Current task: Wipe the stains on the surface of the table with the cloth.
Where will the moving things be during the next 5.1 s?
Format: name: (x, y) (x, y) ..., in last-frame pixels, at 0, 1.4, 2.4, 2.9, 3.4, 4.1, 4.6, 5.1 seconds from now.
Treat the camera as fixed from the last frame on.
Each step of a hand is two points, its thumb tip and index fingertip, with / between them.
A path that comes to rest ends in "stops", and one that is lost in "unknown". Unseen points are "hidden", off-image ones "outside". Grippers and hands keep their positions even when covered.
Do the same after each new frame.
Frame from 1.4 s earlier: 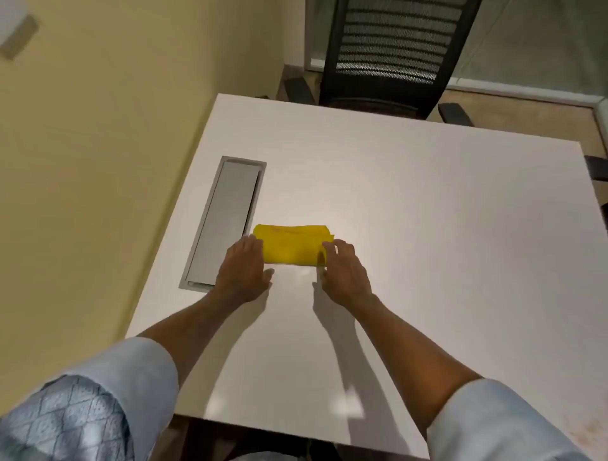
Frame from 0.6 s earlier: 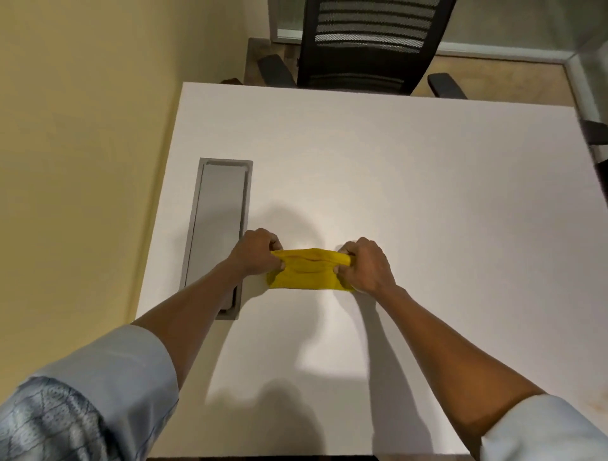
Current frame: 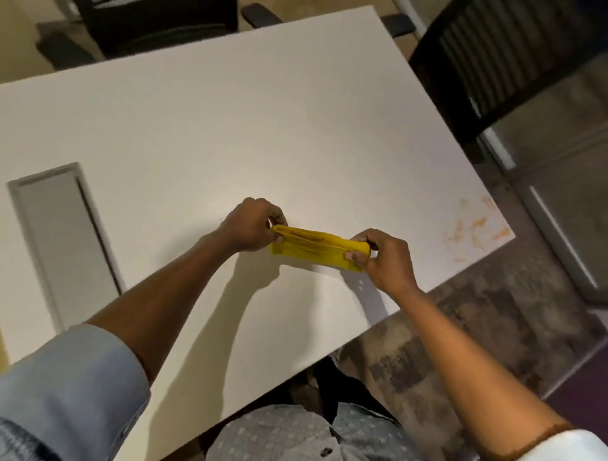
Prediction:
folded yellow cloth: (319, 247) (424, 257) (448, 256) (449, 248) (450, 247) (452, 248) (459, 235) (460, 217)
left hand: (275, 239)/(282, 235) (403, 234)/(387, 220) (402, 248)/(394, 220) (416, 266)/(395, 219) (417, 265)/(398, 218) (417, 266)/(393, 220) (438, 264)/(404, 209) (438, 266)/(402, 209)
right hand: (348, 256)/(354, 248) (401, 270)/(403, 242) (430, 261)/(442, 237) (429, 257)/(444, 228) (434, 258)/(445, 226) (435, 258)/(448, 229) (444, 243)/(451, 214) (449, 228)/(450, 197)

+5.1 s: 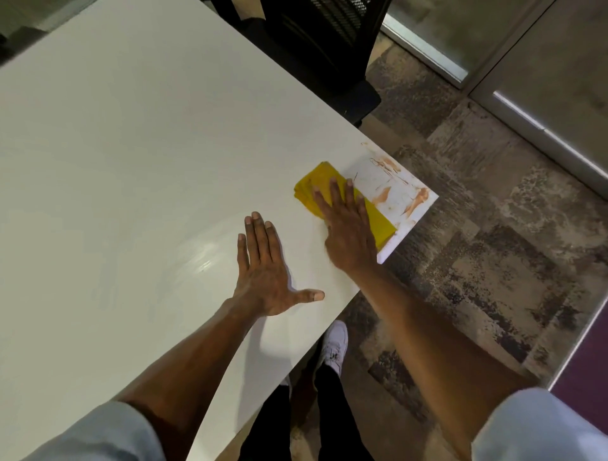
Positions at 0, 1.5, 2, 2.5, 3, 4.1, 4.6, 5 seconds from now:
folded yellow cloth: (344, 207) (335, 150) (344, 152) (342, 185) (337, 240) (371, 255) (396, 213) (368, 239)
right hand: (339, 226)/(320, 186) (321, 165)/(323, 125) (340, 166)/(334, 130) (339, 200)/(330, 167) (331, 265)/(321, 230) (376, 269)/(362, 237) (400, 232)/(386, 198) (383, 254)/(351, 229)

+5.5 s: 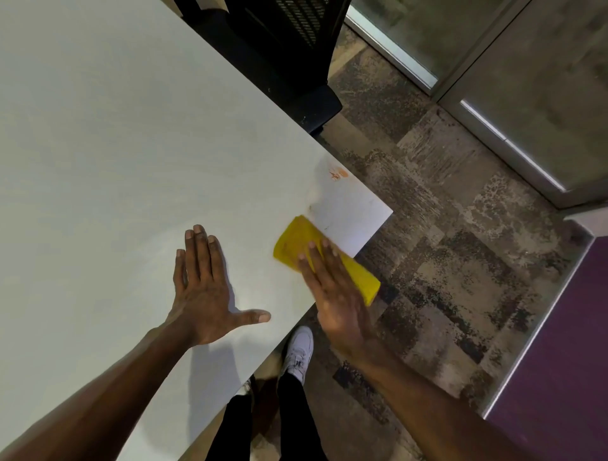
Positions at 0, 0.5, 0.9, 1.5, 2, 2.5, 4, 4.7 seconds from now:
folded yellow cloth: (327, 260) (306, 251) (372, 182) (324, 273) (314, 299) (320, 291) (311, 219) (294, 190)
left hand: (273, 312)/(211, 238) (273, 311)/(210, 238) (273, 311)/(210, 238) (272, 311)/(211, 238) (269, 292)/(210, 237) (302, 298)/(241, 214) (303, 301)/(240, 213) (302, 297)/(232, 213)
right hand: (335, 279)/(307, 253) (310, 269)/(285, 247) (369, 197)/(364, 159) (315, 289)/(300, 264) (313, 316)/(297, 290) (325, 307)/(305, 285) (315, 241)/(291, 199) (290, 204)/(273, 167)

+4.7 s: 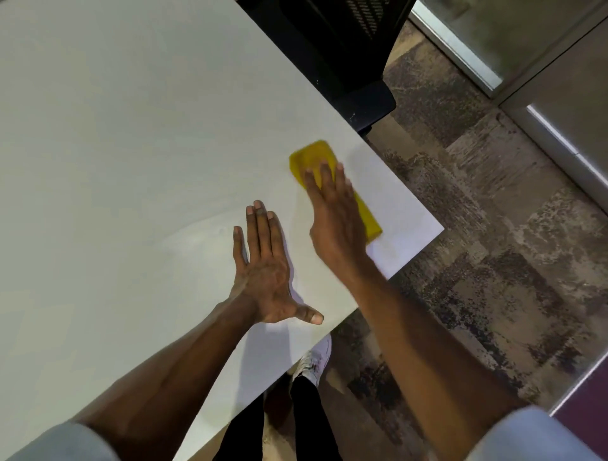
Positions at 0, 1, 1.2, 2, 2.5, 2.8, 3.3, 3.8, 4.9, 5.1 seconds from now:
folded yellow cloth: (335, 194) (347, 244) (346, 261) (364, 225) (359, 280) (381, 198) (392, 241) (382, 260) (376, 163) (372, 211)
left hand: (332, 312)/(267, 213) (332, 315)/(268, 213) (333, 314)/(270, 214) (334, 317)/(271, 214) (337, 314)/(271, 214) (337, 315)/(273, 214) (336, 322)/(280, 215) (365, 296)/(315, 195) (364, 292)/(315, 195) (361, 294)/(312, 196)
right hand: (328, 209)/(316, 167) (342, 277)/(329, 221) (340, 290)/(326, 239) (361, 256)/(348, 200) (358, 312)/(340, 261) (373, 228)/(366, 173) (386, 271)/(377, 214) (369, 291)/(366, 241) (363, 185)/(361, 135) (363, 237)/(355, 190)

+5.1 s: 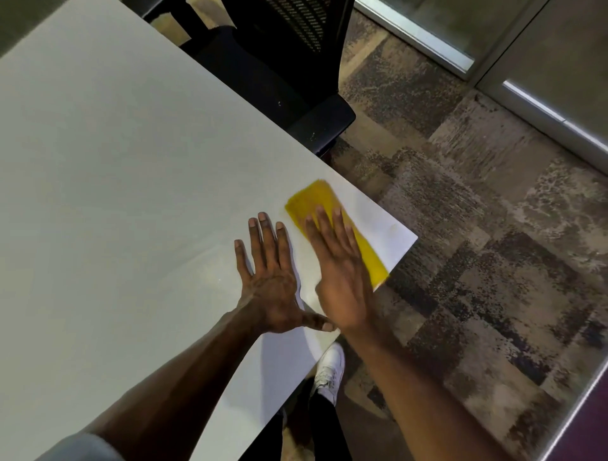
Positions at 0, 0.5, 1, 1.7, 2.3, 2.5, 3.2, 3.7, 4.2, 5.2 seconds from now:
folded yellow cloth: (337, 235) (361, 207) (391, 233) (400, 231) (394, 236) (386, 246) (350, 244) (349, 197) (361, 238) (367, 257)
right hand: (332, 262)/(317, 216) (353, 237)/(348, 181) (386, 264)/(382, 205) (391, 261)/(392, 205) (386, 267)/(385, 209) (379, 285)/(376, 225) (344, 275)/(329, 228) (349, 227)/(327, 180) (364, 275)/(339, 221) (367, 295)/(348, 239)

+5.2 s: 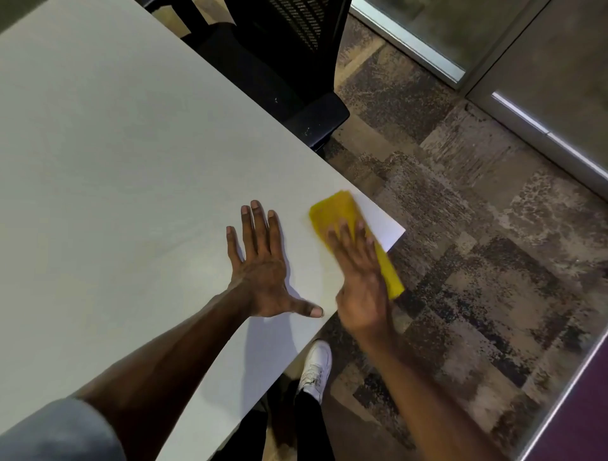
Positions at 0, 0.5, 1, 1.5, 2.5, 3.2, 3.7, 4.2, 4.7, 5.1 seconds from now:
folded yellow cloth: (356, 246) (339, 181) (353, 247) (340, 285) (367, 262) (358, 309) (367, 291) (376, 274) (384, 265) (377, 278)
left hand: (329, 310)/(270, 212) (326, 306)/(269, 213) (328, 307)/(269, 213) (330, 309)/(270, 212) (326, 312)/(270, 216) (336, 274)/(274, 214) (350, 251)/(304, 202) (358, 251)/(298, 200) (355, 245)/(289, 198) (351, 248)/(293, 202)
right hand: (355, 283)/(339, 228) (341, 208)/(319, 160) (360, 284)/(336, 231) (347, 333)/(323, 271) (354, 306)/(365, 252) (362, 301)/(376, 286) unknown

